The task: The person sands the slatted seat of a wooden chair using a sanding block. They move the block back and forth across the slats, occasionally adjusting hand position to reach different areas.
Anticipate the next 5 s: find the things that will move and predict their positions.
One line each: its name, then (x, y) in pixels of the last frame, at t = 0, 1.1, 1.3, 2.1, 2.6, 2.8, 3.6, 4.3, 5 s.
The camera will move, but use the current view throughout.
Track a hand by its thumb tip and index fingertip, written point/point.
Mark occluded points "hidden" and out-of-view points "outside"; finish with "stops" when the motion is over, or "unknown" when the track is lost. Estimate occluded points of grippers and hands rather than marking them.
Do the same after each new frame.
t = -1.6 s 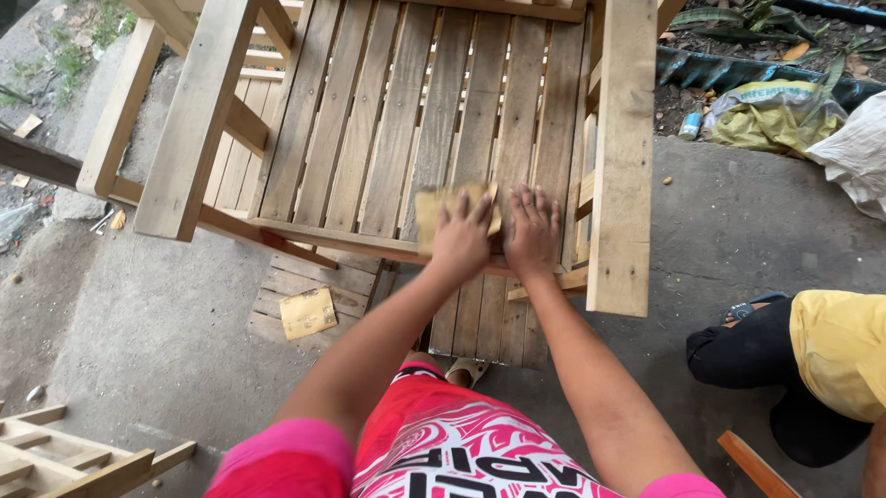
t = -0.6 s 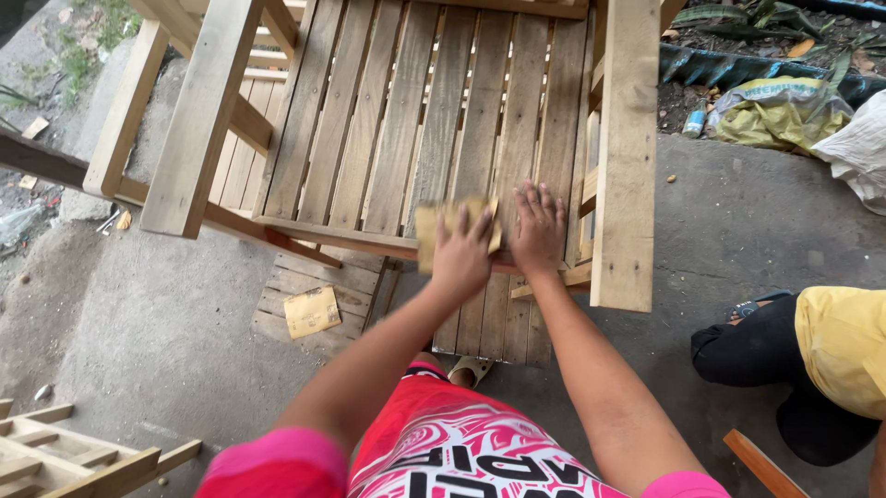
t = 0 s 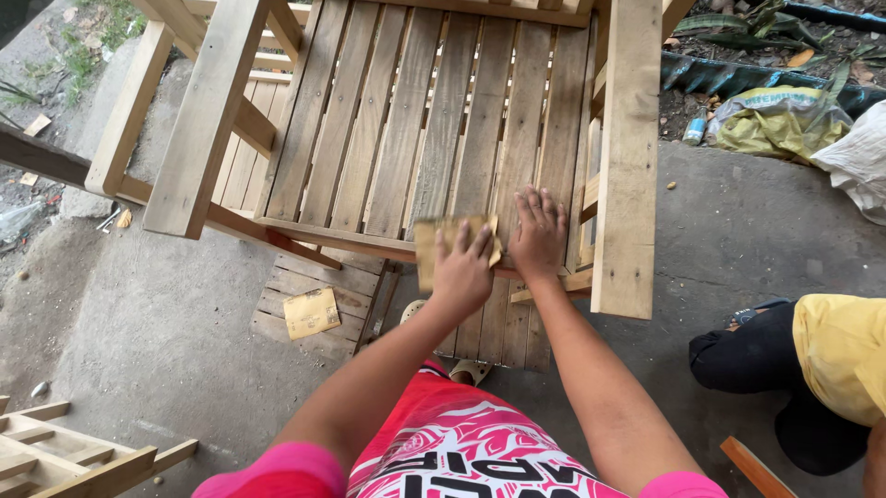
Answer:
tan folded sandpaper sheet: (455, 249) (463, 193) (476, 135) (471, 179) (472, 170) (479, 131) (481, 111) (485, 98) (483, 109)
left hand: (483, 266)/(488, 235) (496, 210)/(499, 180) (508, 149)/(510, 114) (511, 200)/(509, 167) (509, 190)/(505, 160) (517, 146)/(516, 119) (527, 109)/(521, 80) (528, 91)/(523, 66) (527, 107)/(520, 78)
right hand: (522, 219)/(518, 191) (521, 233)/(518, 198) (519, 235)/(518, 201) (521, 229)/(520, 201) (515, 214)/(520, 185) (517, 186)/(529, 158) (524, 115)/(540, 96) (534, 124)/(551, 102) (533, 122)/(549, 103)

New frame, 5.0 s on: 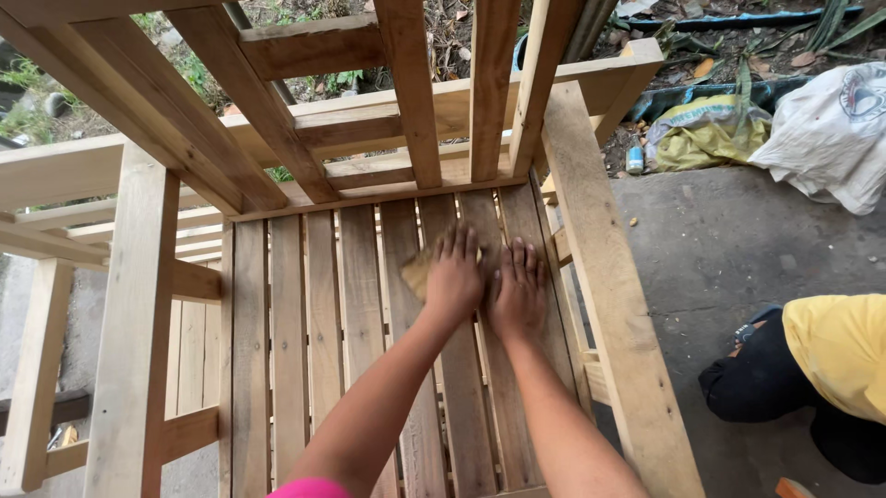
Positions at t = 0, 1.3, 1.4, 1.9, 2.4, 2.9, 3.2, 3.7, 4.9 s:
tan folded sandpaper sheet: (440, 267) (438, 273) (432, 239) (438, 299) (435, 275) (428, 233) (433, 261) (433, 233) (438, 223)
left hand: (486, 255)/(469, 224) (479, 264)/(471, 232) (476, 227)/(465, 200) (485, 290)/(468, 258) (470, 276)/(475, 245) (473, 228)/(463, 204) (475, 254)/(465, 226) (478, 249)/(465, 219) (475, 217)/(463, 186)
right hand: (498, 271)/(508, 244) (500, 269)/(507, 242) (501, 271)/(508, 244) (506, 306)/(513, 273) stops

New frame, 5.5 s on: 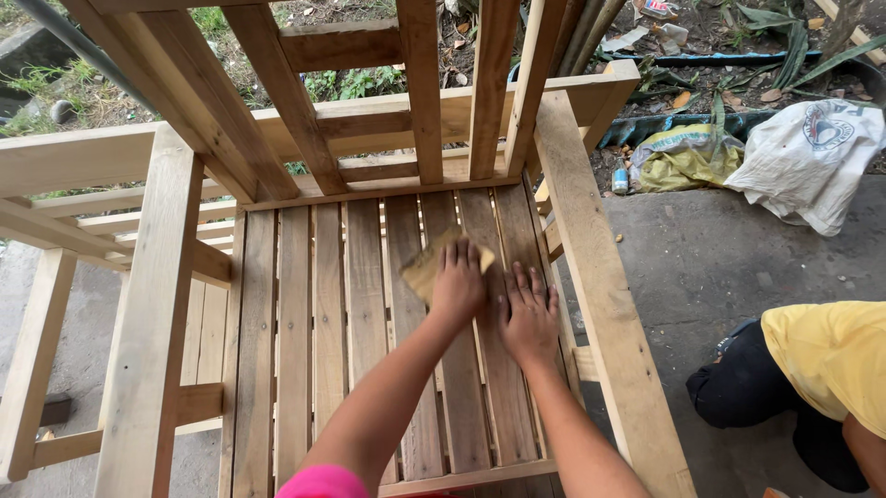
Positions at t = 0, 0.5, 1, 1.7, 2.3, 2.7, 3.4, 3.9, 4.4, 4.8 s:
tan folded sandpaper sheet: (446, 266) (461, 307) (528, 295) (494, 267) (493, 269) (497, 275) (489, 229) (490, 237) (491, 239) (497, 266)
left hand: (483, 271)/(470, 238) (458, 318)/(466, 305) (426, 269)/(427, 263) (410, 282)/(409, 262) (417, 279)/(415, 261) (419, 280)/(416, 264) (418, 283)/(415, 264) (419, 284)/(414, 264) (419, 280)/(414, 262) (420, 273)/(415, 259)
right hand: (503, 298)/(509, 270) (528, 280)/(519, 257) (528, 285)/(528, 282) (458, 283)/(464, 255) (457, 283)/(465, 251) (460, 284)/(467, 256) (454, 242)/(462, 220) (455, 251)/(461, 229) (456, 249)/(464, 224) (459, 279)/(465, 248)

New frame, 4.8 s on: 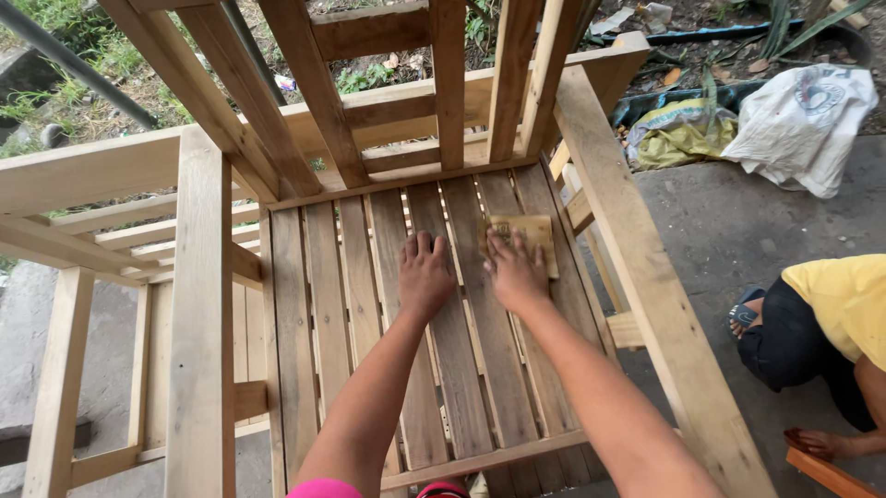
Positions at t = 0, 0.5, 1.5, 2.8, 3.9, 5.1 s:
tan folded sandpaper sheet: (521, 246) (553, 368) (536, 314) (536, 306) (556, 381) (536, 314)
left hand: (447, 257)/(441, 244) (466, 293)/(449, 261) (479, 321)/(463, 287) (478, 321)/(462, 287) (477, 316)/(464, 283) (474, 288)/(462, 250)
right hand: (484, 262)/(487, 232) (517, 393)/(517, 353) (500, 330)/(502, 294) (501, 325)/(502, 290) (522, 399)/(521, 361) (502, 331)/(503, 298)

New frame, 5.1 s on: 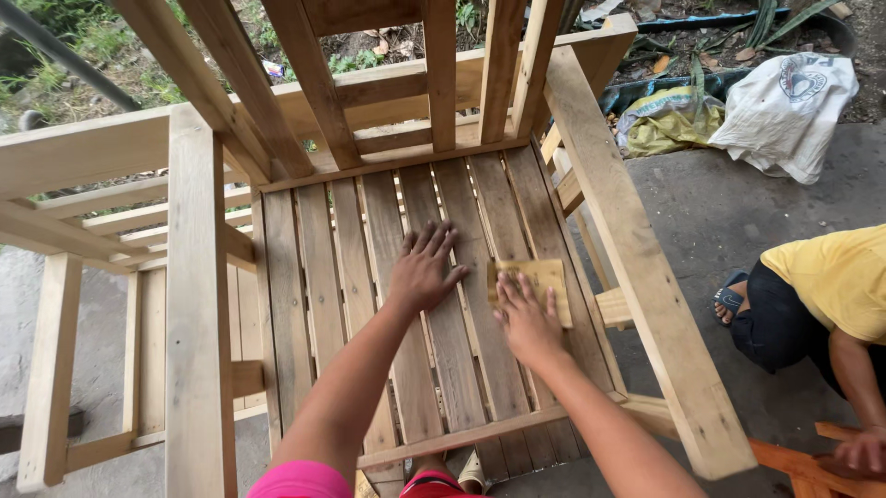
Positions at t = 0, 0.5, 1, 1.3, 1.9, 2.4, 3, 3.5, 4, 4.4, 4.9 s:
tan folded sandpaper sheet: (529, 293) (505, 212) (500, 193) (517, 265) (518, 350) (528, 384) (514, 346) (533, 332) (531, 304) (551, 373) (558, 367)
left hand: (467, 268)/(456, 231) (468, 257)/(454, 220) (468, 258)/(454, 222) (446, 238)/(436, 213) (460, 270)/(447, 242) (459, 338)/(451, 307) (454, 344)/(448, 316) stops
right hand: (496, 311)/(496, 279) (469, 229)/(474, 199) (464, 207)/(469, 183) (488, 284)/(490, 251) (488, 375)/(484, 338) (497, 404)/(492, 367) (483, 367)/(480, 332) (492, 362)/(484, 324) (494, 342)/(486, 304) (520, 405)/(507, 371) (523, 391)/(514, 358)

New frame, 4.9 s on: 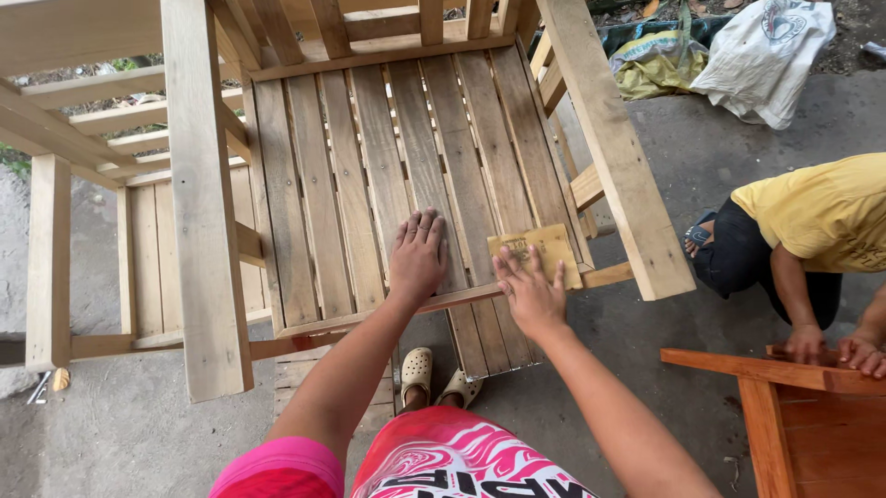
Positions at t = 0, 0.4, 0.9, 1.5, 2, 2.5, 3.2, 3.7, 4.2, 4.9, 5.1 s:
tan folded sandpaper sheet: (534, 260) (534, 265) (531, 262) (522, 232) (526, 249) (523, 272) (508, 252) (508, 250) (514, 271) (511, 248) (517, 272)
right hand: (502, 282)/(494, 254) (499, 285)/(492, 257) (496, 282)/(490, 255) (485, 252)/(482, 226) (489, 269)/(487, 239) (482, 287)/(478, 255) (473, 275)/(469, 247) (471, 270)/(468, 240) (472, 285)/(470, 254) (474, 264)/(472, 236) (478, 287)/(475, 256)

